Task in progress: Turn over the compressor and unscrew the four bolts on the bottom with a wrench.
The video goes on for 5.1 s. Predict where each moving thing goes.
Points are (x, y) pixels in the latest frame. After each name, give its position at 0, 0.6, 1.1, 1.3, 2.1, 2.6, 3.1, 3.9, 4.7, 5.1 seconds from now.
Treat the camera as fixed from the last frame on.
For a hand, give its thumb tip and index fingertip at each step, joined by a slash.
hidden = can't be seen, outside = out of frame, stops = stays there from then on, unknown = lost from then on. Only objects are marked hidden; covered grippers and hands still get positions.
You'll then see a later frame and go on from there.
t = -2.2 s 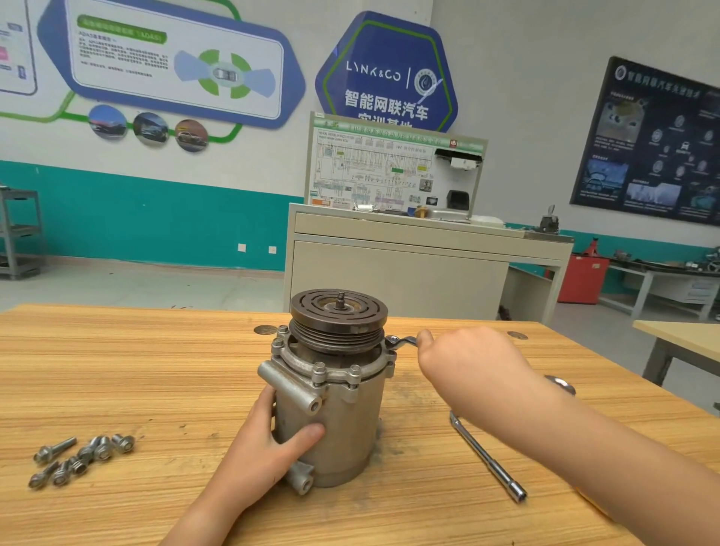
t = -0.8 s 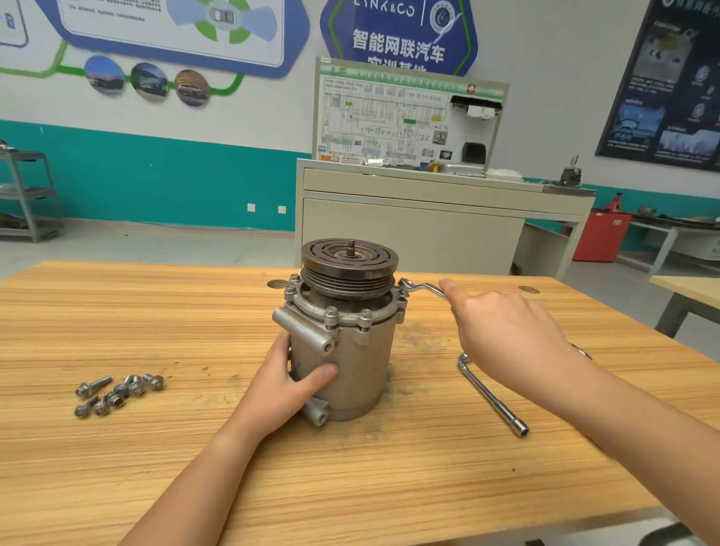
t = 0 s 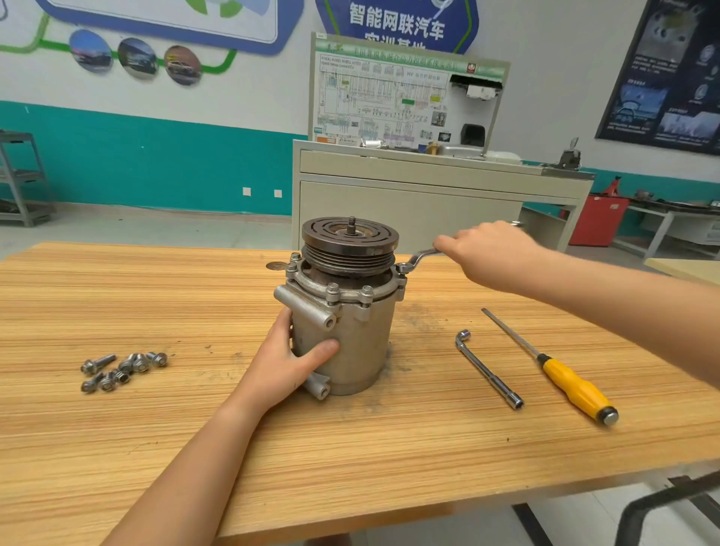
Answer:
offset ring wrench: (461, 243) (482, 255) (486, 284) (479, 287) (448, 237) (486, 284) (478, 282) (406, 249) (482, 284) (479, 269)
right hand: (461, 240)/(436, 236) (461, 241)/(450, 212) (465, 273)/(433, 248) (457, 278)/(421, 236) (428, 219)/(421, 201) (466, 277)/(449, 264) (455, 276)/(438, 270) (414, 242)/(394, 234) (471, 273)/(437, 247) (442, 271)/(441, 260)

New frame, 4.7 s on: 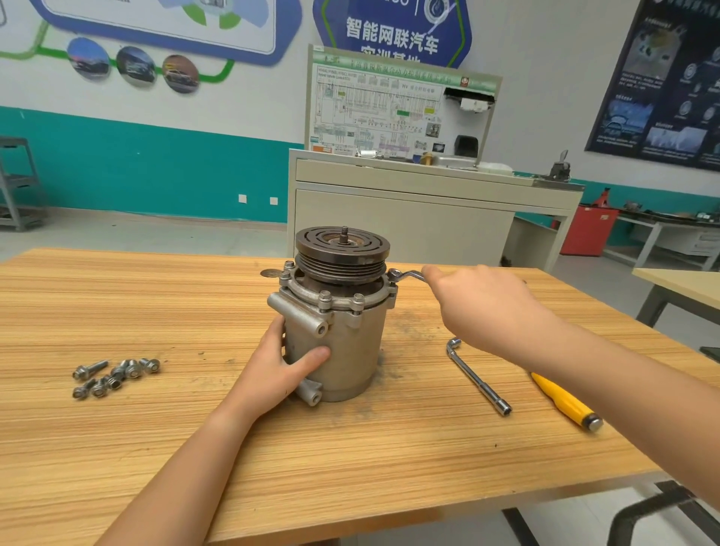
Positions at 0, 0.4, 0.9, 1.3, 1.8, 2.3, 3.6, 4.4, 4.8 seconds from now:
offset ring wrench: (470, 293) (467, 278) (437, 253) (408, 254) (474, 296) (467, 278) (471, 292) (399, 247) (437, 229)
right hand: (459, 282)/(427, 256) (432, 279)/(431, 269) (442, 249)/(424, 250) (408, 251)/(395, 236) (457, 289)/(431, 263) (459, 271)/(437, 268) (455, 284)/(436, 282) (408, 243)/(387, 243) (423, 233)/(426, 197)

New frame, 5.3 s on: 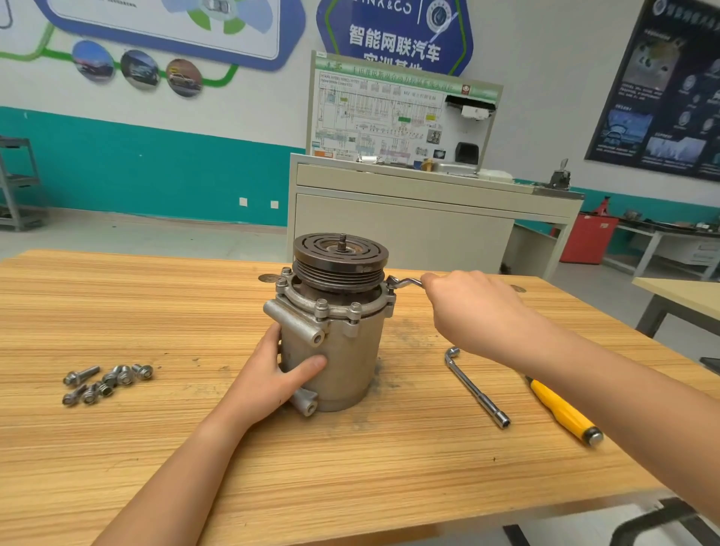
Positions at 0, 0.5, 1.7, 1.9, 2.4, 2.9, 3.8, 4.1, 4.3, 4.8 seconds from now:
offset ring wrench: (466, 297) (468, 286) (478, 291) (469, 291) (466, 286) (391, 264) (455, 301) (471, 281) (432, 269) (439, 340)
left hand: (323, 356)/(307, 322) (324, 355)/(307, 321) (324, 354)/(307, 321) (324, 357)/(308, 321) (323, 354)/(308, 321) (325, 356)/(307, 319) (323, 353)/(304, 316) (325, 354)/(307, 320) (327, 353)/(307, 319) (302, 335)/(266, 289)
right hand: (446, 290)/(424, 282) (441, 279)/(418, 267) (434, 284)/(424, 274) (448, 286)/(423, 268) (446, 283)/(409, 254) (407, 270)/(384, 260) (435, 300)/(414, 267) (458, 277)/(433, 263) (429, 270)/(417, 263) (436, 301)/(422, 303)

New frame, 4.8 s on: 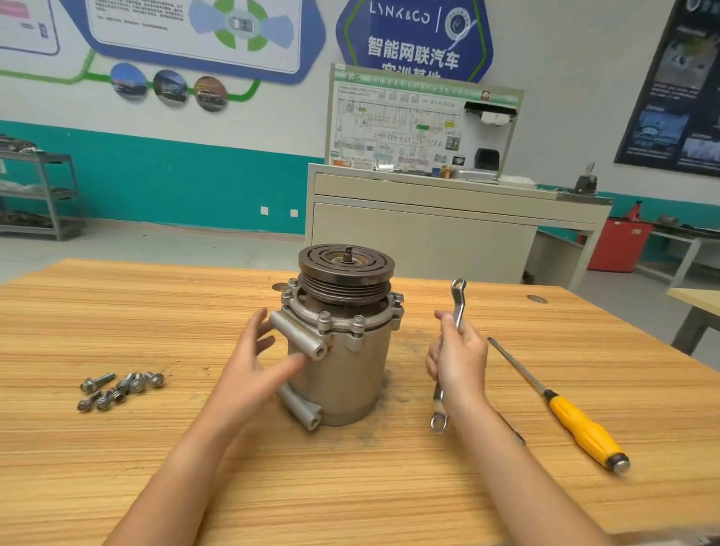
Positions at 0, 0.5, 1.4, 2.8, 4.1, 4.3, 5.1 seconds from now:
metal compressor with pulley: (340, 334) (340, 334) (340, 334) (316, 341) (325, 336) stops
offset ring wrench: (449, 355) (413, 381) (432, 373) (433, 399) (452, 288) (419, 281) (470, 326)
small steel bolt: (398, 298) (398, 298) (98, 339) (75, 408) stops
left hand: (307, 348)/(273, 300) (417, 280)/(426, 286) (89, 342)/(96, 327) (329, 361)/(267, 283) (334, 342)/(261, 284) (330, 345)/(256, 294) (331, 357)/(259, 306)
right hand: (445, 314)/(431, 315) (398, 325)/(392, 345) (435, 330)/(414, 343) (429, 382)/(404, 369) (462, 286)/(410, 270) (426, 287)/(416, 283) (445, 314)/(404, 272)

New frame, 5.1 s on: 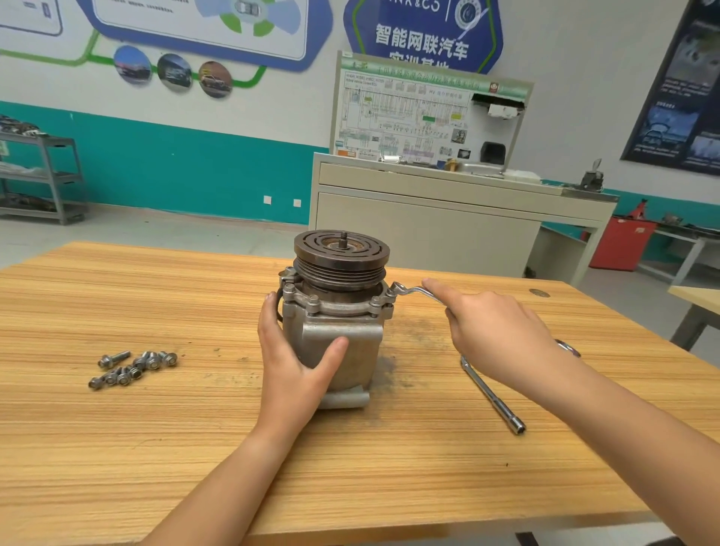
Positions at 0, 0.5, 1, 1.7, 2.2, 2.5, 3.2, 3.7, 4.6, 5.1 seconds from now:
offset ring wrench: (478, 314) (468, 305) (398, 260) (477, 310) (474, 293) (443, 303) (409, 265) (470, 278) (466, 290) (393, 267)
right hand: (454, 301)/(415, 260) (425, 303)/(415, 273) (406, 266)/(387, 258) (454, 303)/(418, 267) (450, 295)/(429, 289) (421, 312)/(404, 307) (426, 271)/(409, 267) (445, 269)/(430, 233) (450, 291)/(427, 277) (406, 275)/(384, 265)

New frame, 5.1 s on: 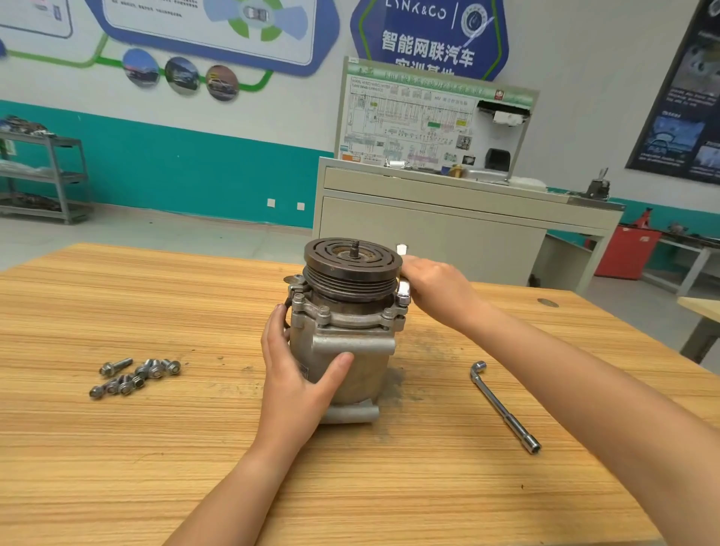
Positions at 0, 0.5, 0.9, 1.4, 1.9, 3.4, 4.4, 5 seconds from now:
offset ring wrench: (403, 276) (489, 325) (485, 320) (414, 276) (490, 308) (484, 283) (458, 280) (489, 294)
right hand: (416, 284)/(394, 274) (472, 316)/(444, 282) (455, 312)/(427, 272) (430, 273)/(407, 270) (465, 301)/(448, 259) (462, 279)/(459, 248) (458, 275)/(430, 268) (465, 283)/(456, 259)

